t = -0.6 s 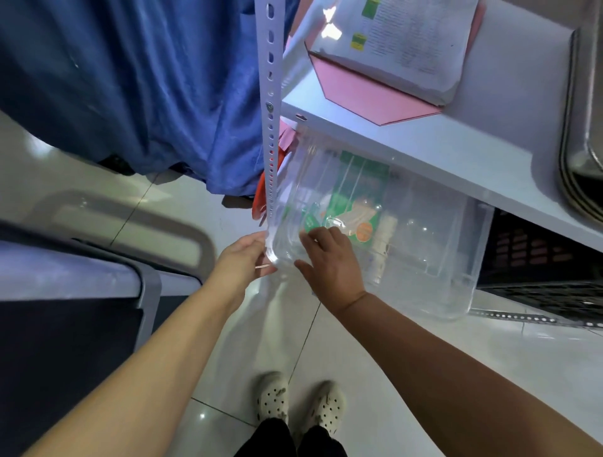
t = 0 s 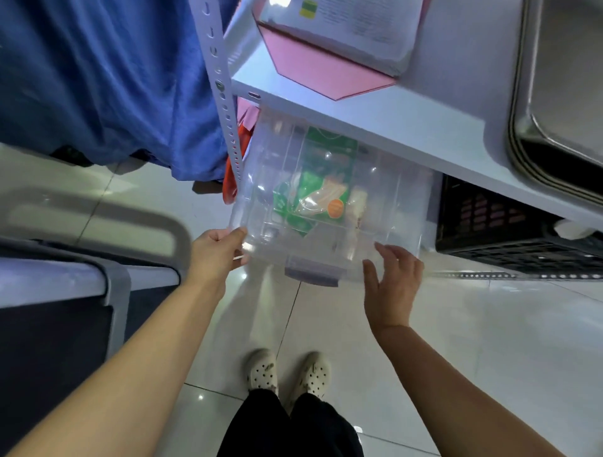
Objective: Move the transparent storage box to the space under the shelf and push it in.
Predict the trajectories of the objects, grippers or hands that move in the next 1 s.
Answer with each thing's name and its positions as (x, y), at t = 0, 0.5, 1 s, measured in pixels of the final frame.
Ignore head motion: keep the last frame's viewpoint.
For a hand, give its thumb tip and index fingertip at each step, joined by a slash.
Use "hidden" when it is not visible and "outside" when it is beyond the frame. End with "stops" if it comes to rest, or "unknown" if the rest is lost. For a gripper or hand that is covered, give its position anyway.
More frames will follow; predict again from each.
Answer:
transparent plastic storage box: (334, 196) (339, 184) (343, 161)
left hand: (243, 228)/(237, 238) (250, 184)/(249, 198) (282, 155)/(279, 155)
right hand: (367, 261)/(378, 245) (410, 227)/(418, 234) (402, 194)/(418, 205)

